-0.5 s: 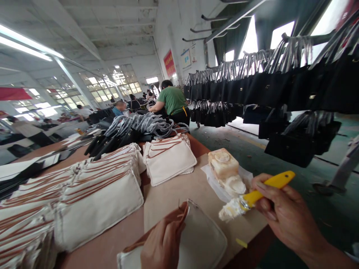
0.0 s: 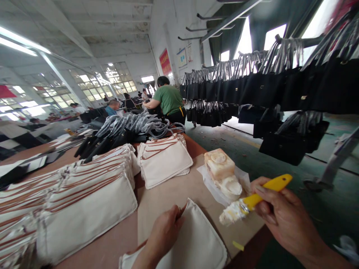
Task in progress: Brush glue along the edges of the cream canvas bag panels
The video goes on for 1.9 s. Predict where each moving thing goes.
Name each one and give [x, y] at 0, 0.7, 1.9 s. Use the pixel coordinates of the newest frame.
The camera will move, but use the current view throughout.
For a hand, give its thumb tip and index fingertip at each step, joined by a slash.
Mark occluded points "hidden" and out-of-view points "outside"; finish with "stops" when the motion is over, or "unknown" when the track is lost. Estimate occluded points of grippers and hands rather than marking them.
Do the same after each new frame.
yellow-handled glue brush: [254, 200] [231, 193] [226, 208]
cream canvas bag panel: [185, 243] [196, 248] outside
left hand: [181, 221]/[180, 222] [192, 209]/[191, 214] [212, 265]/outside
right hand: [256, 186]/[255, 191] [232, 182]/[233, 188] [222, 196]/[226, 202]

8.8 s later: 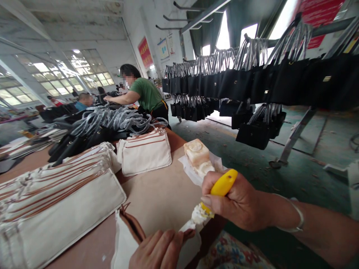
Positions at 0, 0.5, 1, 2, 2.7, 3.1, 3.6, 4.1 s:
yellow-handled glue brush: [214, 197] [251, 156] [235, 165] [218, 180] [198, 181] [185, 192] [192, 185] [188, 197]
cream canvas bag panel: hidden [167, 243] [59, 222] stops
cream canvas bag panel: hidden hidden [168, 237] [169, 238] [172, 235] [177, 241] [179, 246] [180, 258]
right hand: [202, 202]/[211, 208] [244, 153]/[245, 157] [232, 155]/[234, 160] [218, 168]/[218, 170] [197, 172]/[200, 177] [183, 186]/[186, 192] [187, 184]/[189, 189] [183, 187]/[186, 187]

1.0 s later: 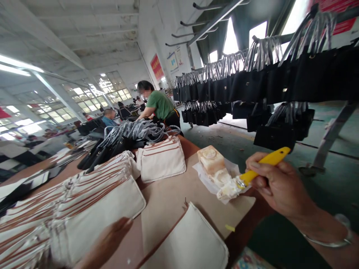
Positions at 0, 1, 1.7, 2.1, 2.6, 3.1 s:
yellow-handled glue brush: [252, 174] [235, 189] [214, 189] [203, 199] [209, 193] [205, 205]
cream canvas bag panel: [188, 245] [188, 245] [192, 244] [197, 250] [199, 255] [201, 267]
left hand: [140, 215]/[139, 225] [175, 230]/[175, 233] [189, 217]/[185, 221] [196, 225]/[192, 227] [200, 234]/[195, 241] [205, 251]/[197, 256]
right hand: [249, 164]/[251, 169] [235, 176]/[235, 179] [213, 180]/[217, 185] [200, 193]/[203, 200] [204, 192]/[206, 197] [200, 194]/[203, 194]

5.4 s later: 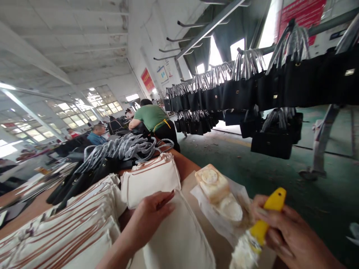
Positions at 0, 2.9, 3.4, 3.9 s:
yellow-handled glue brush: [260, 228] [248, 224] [276, 214] outside
cream canvas bag panel: [174, 239] outside outside outside
left hand: [174, 205]/[176, 205] outside outside outside
right hand: [260, 209]/[263, 222] [254, 233]/[252, 235] [266, 211]/[267, 213] outside

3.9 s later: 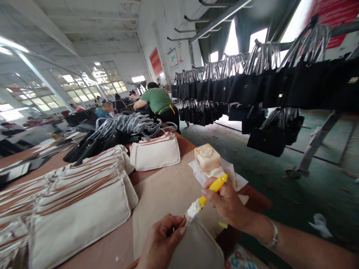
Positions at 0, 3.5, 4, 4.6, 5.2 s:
yellow-handled glue brush: [205, 197] hidden hidden [289, 199] [274, 184]
cream canvas bag panel: [191, 249] hidden [89, 214] stops
bunch of cream canvas bag panels: [156, 153] [155, 151] [161, 170] [177, 222] [177, 214]
left hand: [187, 227]/[186, 229] [153, 145]/[150, 143] unknown

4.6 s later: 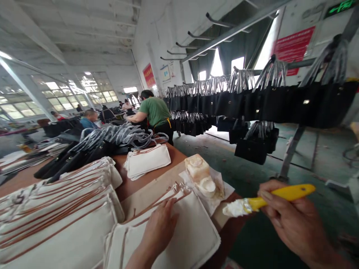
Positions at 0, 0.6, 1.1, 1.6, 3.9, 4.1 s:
yellow-handled glue brush: [264, 201] [252, 189] [253, 187] [226, 187] [228, 176] [226, 181]
bunch of cream canvas bag panels: [168, 235] [169, 226] [173, 223] [178, 218] stops
cream canvas bag panel: hidden [184, 236] [185, 235] [183, 233] hidden [155, 254]
left hand: [173, 216]/[177, 200] [177, 214]/[181, 211] [188, 206]/[187, 205] [194, 209]/[194, 212] unknown
right hand: [264, 194]/[262, 196] [253, 179]/[254, 186] [252, 179]/[253, 186] [225, 180]/[225, 185] [226, 173]/[227, 177] [222, 179]/[222, 182]

